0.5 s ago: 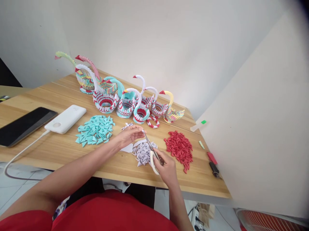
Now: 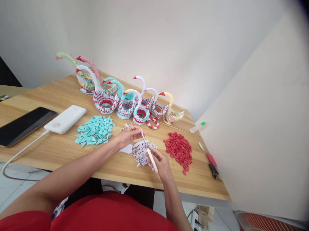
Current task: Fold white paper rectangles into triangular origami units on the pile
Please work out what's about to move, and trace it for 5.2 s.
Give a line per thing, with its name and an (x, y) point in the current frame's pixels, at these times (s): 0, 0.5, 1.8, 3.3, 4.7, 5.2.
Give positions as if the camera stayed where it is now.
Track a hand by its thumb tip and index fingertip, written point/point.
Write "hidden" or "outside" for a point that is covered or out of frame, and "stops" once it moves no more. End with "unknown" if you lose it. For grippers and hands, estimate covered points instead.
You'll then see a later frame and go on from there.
white-handled scissors: (149, 151) (151, 152) (149, 148) (172, 160) stops
folded white origami unit: (142, 132) (141, 130) (141, 129) (148, 138) stops
left hand: (142, 129)/(141, 131) (141, 128)/(140, 129) (142, 128)/(140, 129) (148, 139)/(148, 137) (147, 139)/(147, 140) (147, 138)/(148, 140)
right hand: (150, 154)/(148, 147) (151, 156)/(150, 148) (152, 154)/(149, 146) (153, 139)/(149, 138) stops

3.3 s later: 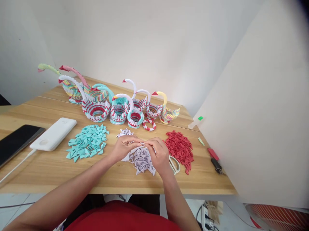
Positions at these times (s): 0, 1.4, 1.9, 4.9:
folded white origami unit: (143, 143) (143, 144) (143, 145) (134, 136)
left hand: (143, 145)/(143, 143) (142, 145)/(142, 146) (142, 144)/(143, 146) (134, 135)/(132, 137)

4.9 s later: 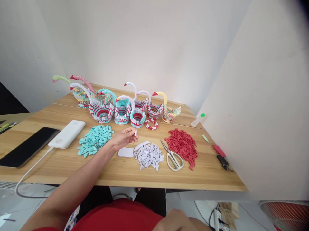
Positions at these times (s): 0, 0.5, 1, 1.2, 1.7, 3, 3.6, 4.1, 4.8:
small white paper rectangle: hidden hidden hidden (124, 152) (123, 151) (136, 134) stops
left hand: (136, 131)/(135, 134) (129, 126)/(128, 129) (130, 127)/(130, 128) (130, 126)/(131, 128) (136, 134)/(137, 135) (136, 137)/(137, 134) (136, 137)/(138, 138) stops

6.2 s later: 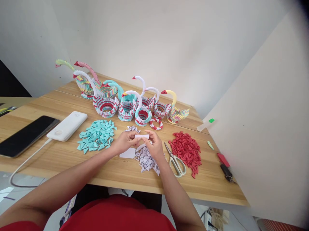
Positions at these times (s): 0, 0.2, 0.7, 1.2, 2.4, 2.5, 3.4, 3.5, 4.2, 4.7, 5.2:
left hand: (141, 138)/(138, 142) (141, 137)/(138, 141) (137, 129)/(135, 133) (139, 132)/(137, 137) (139, 139)/(137, 143) (140, 139)/(137, 144) (140, 140)/(139, 142) (141, 141)/(139, 143) (142, 142)/(137, 145) (142, 142)/(138, 145) (146, 137)/(142, 141)
right hand: (144, 138)/(144, 131) (145, 138)/(146, 130) (145, 137)/(146, 129) (143, 138)/(144, 129) (144, 138)/(144, 137) (144, 138)/(144, 133) (143, 140)/(142, 140) (143, 140)/(141, 141) (143, 142)/(141, 141) (144, 140)/(141, 141) (150, 136)/(146, 137)

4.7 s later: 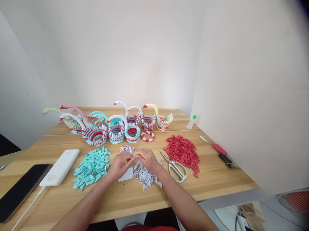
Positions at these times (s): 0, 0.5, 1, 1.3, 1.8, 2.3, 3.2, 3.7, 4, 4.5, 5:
left hand: (135, 158)/(133, 162) (137, 152)/(135, 157) (140, 154)/(137, 159) (135, 151)/(136, 154) (132, 148)/(133, 146) (133, 147)/(134, 144) (133, 147)/(133, 153) (133, 149)/(135, 153) stops
right hand: (136, 155)/(133, 157) (140, 150)/(137, 151) (140, 150)/(138, 152) (138, 149)/(136, 149) (138, 146)/(132, 141) (140, 150)/(135, 151) (138, 151)/(134, 151) (138, 148)/(138, 149) (138, 148)/(139, 149) (138, 150)/(135, 151) (139, 148)/(138, 149)

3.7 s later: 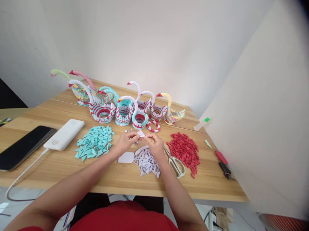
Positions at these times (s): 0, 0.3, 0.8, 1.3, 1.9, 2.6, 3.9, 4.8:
small white paper rectangle: (141, 134) (141, 134) (140, 135) (141, 135) (141, 136) (141, 134) (139, 140) (140, 141)

